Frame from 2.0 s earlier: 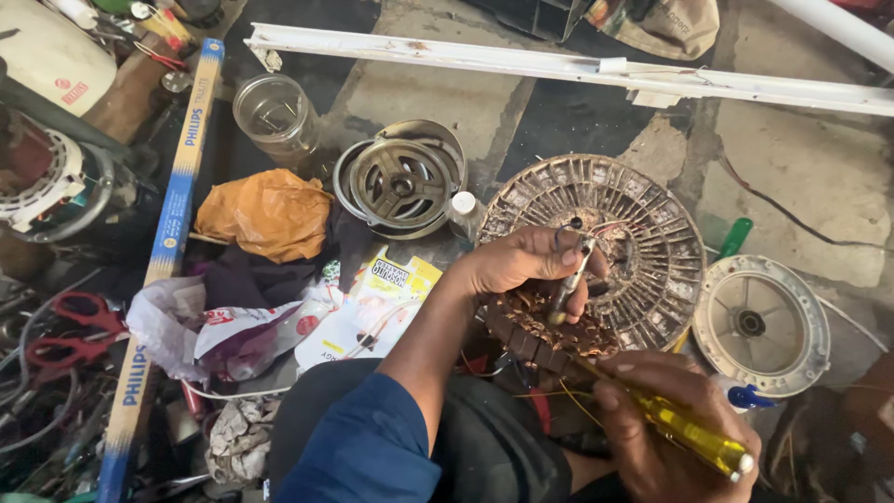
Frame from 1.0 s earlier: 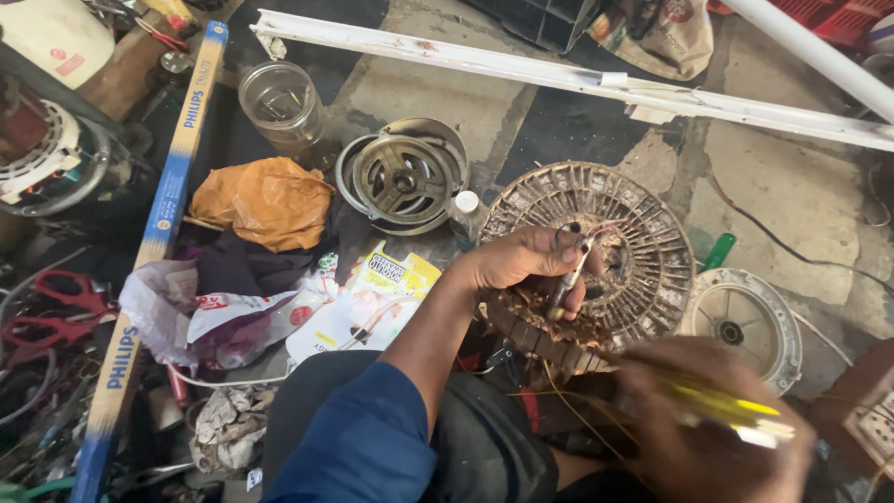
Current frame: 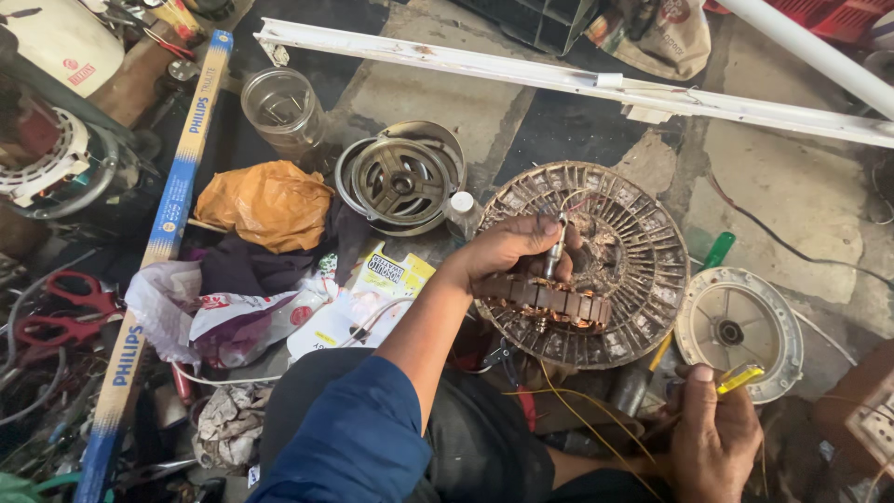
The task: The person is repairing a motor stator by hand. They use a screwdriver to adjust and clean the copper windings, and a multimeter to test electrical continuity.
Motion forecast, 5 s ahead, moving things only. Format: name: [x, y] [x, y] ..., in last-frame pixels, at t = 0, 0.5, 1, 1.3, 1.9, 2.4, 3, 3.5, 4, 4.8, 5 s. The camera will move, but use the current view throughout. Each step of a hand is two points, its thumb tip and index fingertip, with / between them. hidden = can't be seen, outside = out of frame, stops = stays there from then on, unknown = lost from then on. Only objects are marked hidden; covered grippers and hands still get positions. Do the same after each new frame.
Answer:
copper-wound motor stator with shaft: [542, 298] [542, 297] [544, 291] [555, 284] [598, 254] [580, 244] [570, 238] stops
yellow-handled tester screwdriver: [729, 383] [726, 382] [717, 378] [720, 376] [706, 378] [711, 384] [644, 420] [569, 430] [493, 476] [541, 452] [572, 412]
pair of yellow test lead wires: [570, 402] [570, 402] [570, 402] [570, 402] [570, 402] [570, 402] [570, 402] [549, 391] [457, 402] [469, 343] [488, 361]
left hand: [554, 229]/[573, 244] [554, 229]/[573, 244] [552, 225]/[569, 240] [545, 221]/[560, 232] [553, 186]/[564, 192] [539, 198]/[548, 207] [484, 238]/[466, 218] [530, 444]/[529, 429] [429, 384]/[453, 351] [455, 353]/[465, 353] [464, 377]/[471, 408]
right hand: [706, 373]/[689, 372] [699, 370]/[684, 371] [691, 368]/[679, 376] [693, 367]/[678, 379] [681, 370]/[666, 375] [685, 375]/[671, 372] [629, 418]/[640, 398] [581, 445]/[588, 431] [492, 479]/[489, 459] [527, 473]/[536, 449] [539, 450]/[536, 404]

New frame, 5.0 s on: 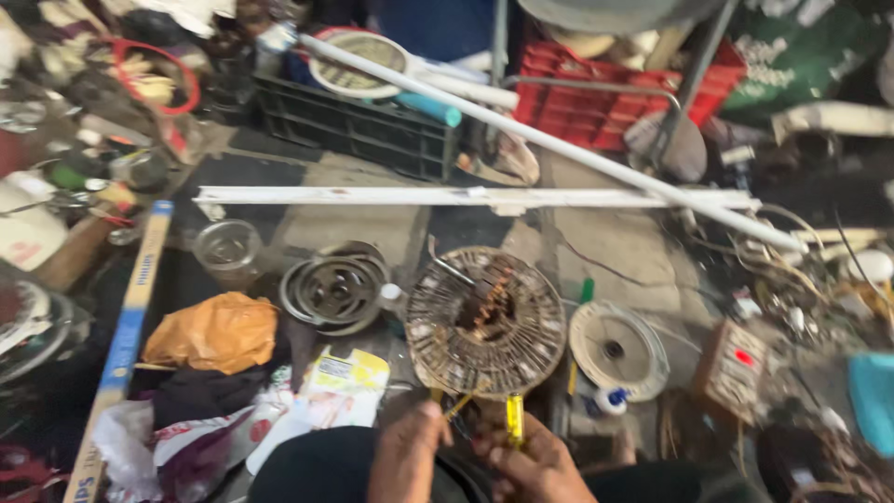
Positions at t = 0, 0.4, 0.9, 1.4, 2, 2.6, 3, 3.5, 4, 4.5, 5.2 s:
yellow-handled tester screwdriver: [514, 419] [496, 392] [746, 363] [768, 370] [725, 330] [544, 334] [578, 268] [577, 278] [566, 284] stops
pair of yellow test lead wires: [447, 412] [455, 423] [313, 371] [318, 376] [372, 421] [408, 379] [394, 342] stops
left hand: [428, 412]/[439, 441] [434, 436]/[439, 441] [329, 352]/[334, 348] [330, 350]/[330, 350] [372, 363]/[375, 359] [382, 329]/[386, 325] [346, 243]/[352, 219] [351, 251]/[357, 229] [352, 248]/[358, 227] [355, 246]/[362, 228] [360, 239]/[366, 225]
right hand: [497, 454]/[489, 425] [468, 396]/[462, 407] [739, 375]/[747, 358] [759, 391]/[771, 380] [703, 360]/[709, 343] [504, 326]/[498, 328] [547, 253]/[546, 252] [545, 268]/[543, 267] [537, 276]/[536, 273] stops

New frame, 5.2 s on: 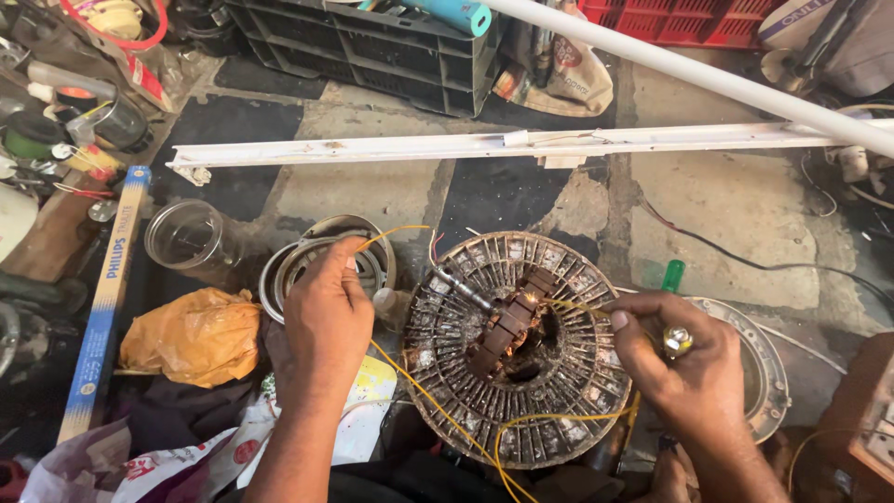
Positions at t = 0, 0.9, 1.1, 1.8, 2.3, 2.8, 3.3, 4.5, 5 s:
yellow-handled tester screwdriver: [673, 342] [672, 341] [668, 355] [663, 346] [656, 348] [783, 317] outside hidden hidden
pair of yellow test lead wires: [412, 381] [408, 381] [407, 381] [406, 378] [405, 381] [400, 405] [416, 428] [363, 458] [342, 451]
left hand: [349, 264]/[358, 240] [346, 266]/[353, 242] [347, 265]/[353, 241] [343, 265]/[351, 239] [342, 262]/[350, 239] [295, 275]/[309, 276] [411, 495]/[418, 480] [338, 438]/[350, 431] [323, 424]/[332, 421]
right hand: [623, 325]/[622, 311] [624, 322]/[622, 309] [619, 329]/[612, 316] [618, 322]/[614, 305] [608, 324]/[602, 308] [713, 292]/[702, 264] outside unknown

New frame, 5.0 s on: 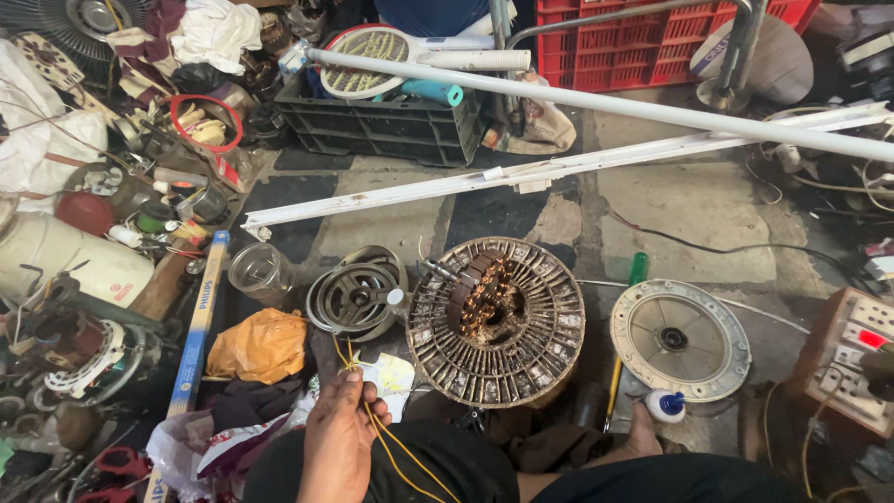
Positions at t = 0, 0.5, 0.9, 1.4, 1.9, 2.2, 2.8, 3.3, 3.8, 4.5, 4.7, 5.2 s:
copper-wound motor stator with shaft: [479, 292] [479, 292] [479, 276] [463, 279] [466, 277] [464, 279] [459, 279] [454, 283] [449, 286] [465, 288] [475, 296] [480, 306]
pair of yellow test lead wires: [374, 419] [462, 431] stops
left hand: [355, 378]/[362, 378] [461, 356]/[421, 307] [470, 300]/[463, 284] [440, 284]/[442, 278] [446, 283]/[443, 283] [445, 283]/[444, 280] [434, 282]/[433, 283] [426, 288]/[425, 284] [434, 286]/[430, 273] [459, 304]/[439, 283] [469, 310]/[451, 292] [470, 322]/[457, 298]

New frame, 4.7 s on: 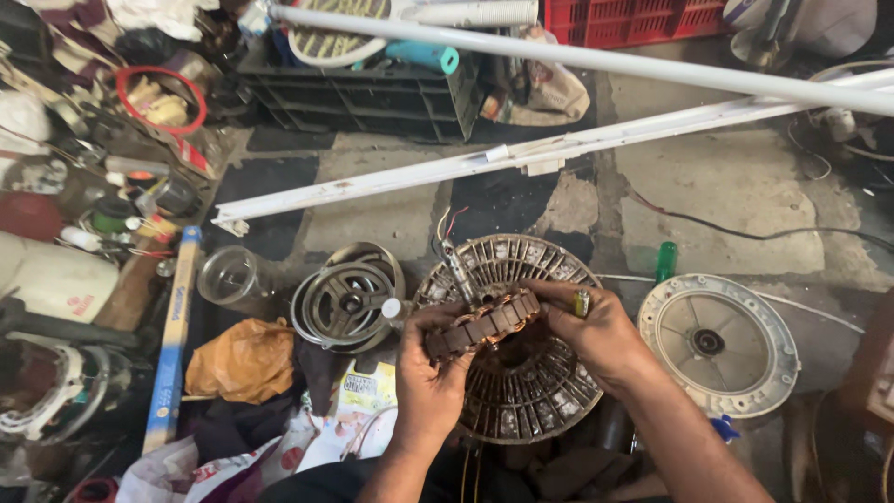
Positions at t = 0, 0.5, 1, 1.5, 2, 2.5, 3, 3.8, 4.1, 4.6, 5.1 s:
copper-wound motor stator with shaft: [482, 324] [489, 333] [495, 338] [501, 339] [503, 342] [509, 341] [523, 350] [520, 348] [520, 345] [513, 328] [515, 315]
yellow-handled tester screwdriver: [581, 303] [585, 301] [588, 300] [619, 301] [617, 298] [618, 298] [619, 302] [616, 301] [615, 300] [612, 299] [695, 263]
left hand: [476, 343]/[453, 321] [477, 352]/[459, 326] [479, 355]/[464, 327] [486, 348]/[472, 320] [481, 351]/[475, 324] [485, 352]/[475, 318] [483, 364]/[479, 325] [484, 366]/[477, 323] [485, 363]/[476, 318] [489, 340]/[471, 301] [540, 347]/[508, 283]
right hand: [544, 314]/[526, 285] [550, 315]/[529, 295] [553, 315]/[532, 299] [578, 315]/[558, 309] [578, 312]/[557, 300] [577, 307]/[560, 298] [582, 313]/[562, 304] [580, 316]/[562, 304] [581, 314]/[563, 304] [578, 306]/[561, 298] [677, 238]/[661, 251]

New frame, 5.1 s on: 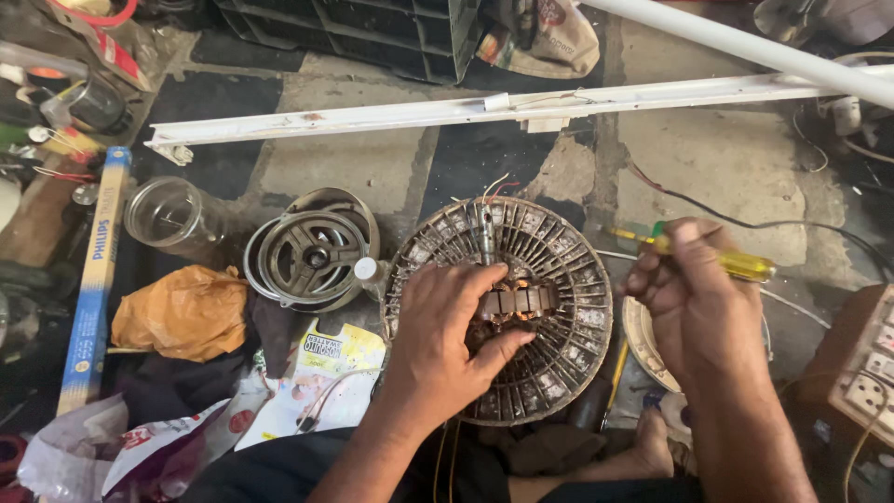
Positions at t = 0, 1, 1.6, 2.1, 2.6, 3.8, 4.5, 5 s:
copper-wound motor stator with shaft: [506, 302] [505, 309] [503, 311] [504, 310] [506, 304] [503, 287] [505, 287] [520, 320]
yellow-handled tester screwdriver: [705, 256] [647, 382] [643, 335] [649, 324] [676, 305] [656, 349] [663, 337] [730, 310]
left hand: [530, 339]/[501, 266] [527, 340]/[512, 283] [523, 341]/[510, 287] [527, 343]/[515, 283] [531, 332]/[511, 277] [529, 314]/[507, 264] [530, 315]/[514, 266] [532, 350]/[528, 299]
right hand: [691, 227]/[668, 237] [615, 359]/[622, 356] [598, 321]/[597, 318] [606, 312]/[600, 316] [686, 283]/[655, 287] [675, 340]/[638, 320] [674, 326]/[645, 318] [726, 296]/[698, 285]

